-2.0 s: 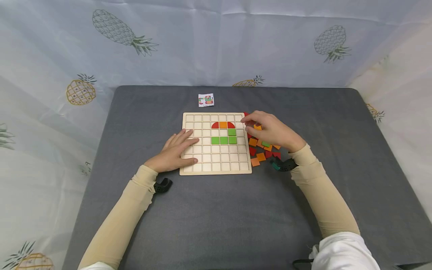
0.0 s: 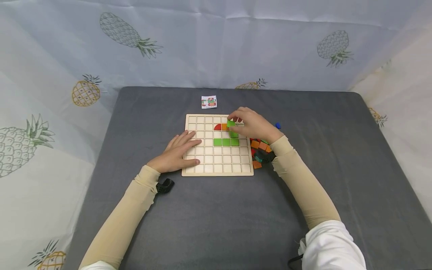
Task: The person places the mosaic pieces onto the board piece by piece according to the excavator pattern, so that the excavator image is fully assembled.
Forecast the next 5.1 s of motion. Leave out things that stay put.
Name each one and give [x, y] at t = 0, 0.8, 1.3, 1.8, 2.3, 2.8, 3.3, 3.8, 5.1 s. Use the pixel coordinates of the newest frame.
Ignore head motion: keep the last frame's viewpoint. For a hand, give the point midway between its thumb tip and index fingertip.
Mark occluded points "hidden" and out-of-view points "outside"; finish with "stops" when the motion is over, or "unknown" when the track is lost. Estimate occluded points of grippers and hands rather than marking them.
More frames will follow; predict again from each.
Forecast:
green square tile: [231, 124] [218, 133] stops
blue semicircle tile: [278, 125] [278, 125] [278, 125] [278, 125] [278, 125] [278, 126] [277, 126] [277, 124] [244, 134]
right hand: [229, 125] [215, 134] [215, 135] [216, 133] [229, 128] [258, 119] [278, 120] [277, 124] [244, 130]

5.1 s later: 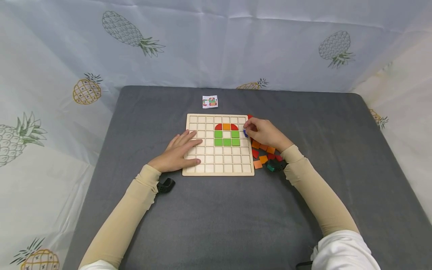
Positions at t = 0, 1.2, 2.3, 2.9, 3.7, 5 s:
red quarter-circle tile: [257, 122] [257, 122] [257, 122] [257, 122] [256, 121] [227, 133]
right hand: [245, 130] [243, 135] [253, 127] [259, 122] [253, 121] [224, 135]

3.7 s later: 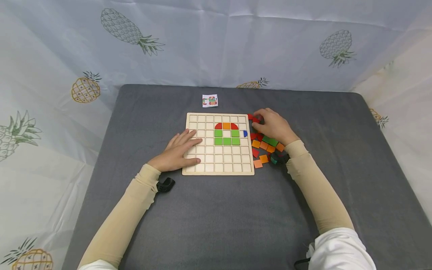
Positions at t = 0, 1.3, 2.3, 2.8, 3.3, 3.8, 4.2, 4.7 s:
red quarter-circle tile: [256, 120] [227, 132] stops
right hand: [254, 120] [224, 134] [223, 136] [229, 128] [242, 123] [256, 124] [262, 125] [261, 127]

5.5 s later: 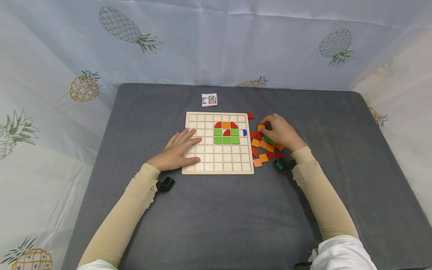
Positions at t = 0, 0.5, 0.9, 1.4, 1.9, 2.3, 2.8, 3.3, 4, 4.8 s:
orange square tile: [261, 127] [256, 124] [252, 128] [245, 136] [244, 140] stops
right hand: [262, 128] [259, 125] [254, 127] [246, 135] [245, 138] [244, 140] [249, 132] [258, 129] [265, 131] [266, 138]

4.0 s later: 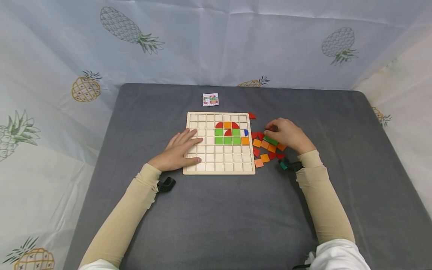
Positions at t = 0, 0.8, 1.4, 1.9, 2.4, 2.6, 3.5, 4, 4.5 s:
orange square tile: [257, 143] [257, 143] [257, 142] [260, 139] [246, 140] [242, 143] [238, 149] stops
right hand: [266, 131] [267, 138] [261, 141] [261, 142] [246, 143] [242, 146] [239, 151] [239, 151] [265, 129]

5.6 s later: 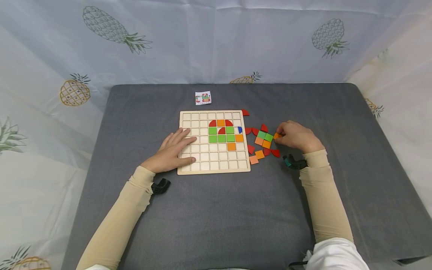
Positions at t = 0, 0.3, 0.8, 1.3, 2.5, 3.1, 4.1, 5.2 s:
orange square tile: [277, 137] [282, 124] [262, 117] [231, 139] [222, 147] stops
orange square tile: [267, 144] [267, 144] [267, 144] [267, 144] [267, 144] hidden [266, 144] [265, 128]
right hand: [278, 138] [283, 125] [261, 118] [230, 141] [222, 152] [235, 139] [269, 145] [263, 132]

